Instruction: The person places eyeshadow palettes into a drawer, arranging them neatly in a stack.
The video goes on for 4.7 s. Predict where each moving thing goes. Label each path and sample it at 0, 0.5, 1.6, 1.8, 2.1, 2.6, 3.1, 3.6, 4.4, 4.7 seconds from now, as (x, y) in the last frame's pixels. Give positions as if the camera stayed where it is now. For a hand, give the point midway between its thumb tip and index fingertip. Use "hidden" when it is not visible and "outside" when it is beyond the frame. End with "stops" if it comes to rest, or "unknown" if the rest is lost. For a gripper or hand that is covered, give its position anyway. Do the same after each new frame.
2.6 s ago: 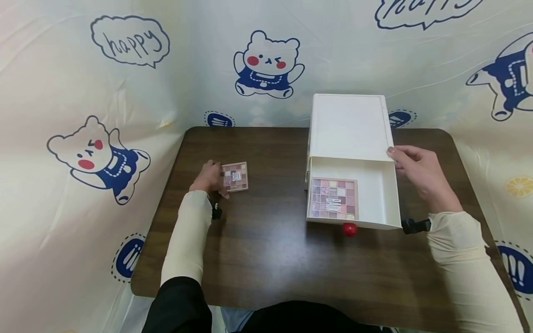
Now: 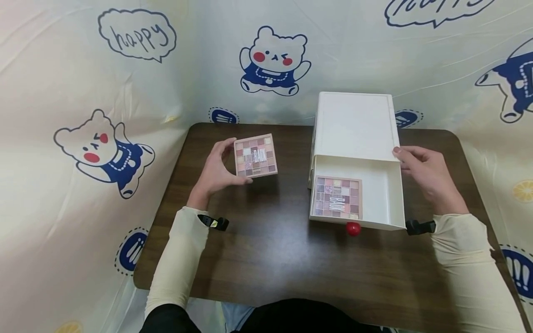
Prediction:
pink eyeshadow palette: (256, 156) (262, 154) (292, 158) (300, 161) (313, 167) (329, 174) (339, 180) (341, 183) (343, 191) (342, 192)
left hand: (235, 158) (242, 155) (272, 159) (279, 162) (291, 165) (307, 172) (318, 175) (321, 177) (327, 187) (326, 189)

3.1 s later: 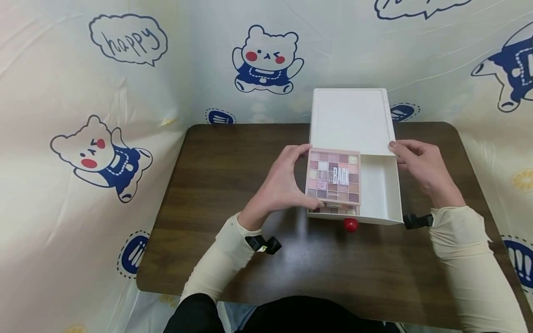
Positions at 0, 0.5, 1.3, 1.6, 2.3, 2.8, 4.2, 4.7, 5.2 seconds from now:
pink eyeshadow palette: (333, 177) (336, 180) (338, 187) (338, 189) (336, 190) stops
left hand: (311, 173) (315, 175) (322, 185) (320, 186) (319, 187) (308, 175) (290, 211) (306, 230) (328, 236)

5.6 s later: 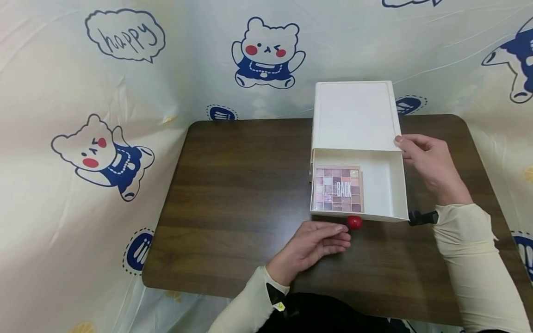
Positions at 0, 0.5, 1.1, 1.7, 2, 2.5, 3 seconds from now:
pink eyeshadow palette: (337, 190) (337, 190) (337, 190) (338, 186) (336, 178) (336, 159) hidden
white drawer with red knob: (358, 185) (358, 185) (358, 185) (360, 181) (358, 175) (356, 161) (355, 156)
left hand: (338, 231) (343, 226) (345, 225) (347, 221) (345, 213) (343, 191) (342, 172)

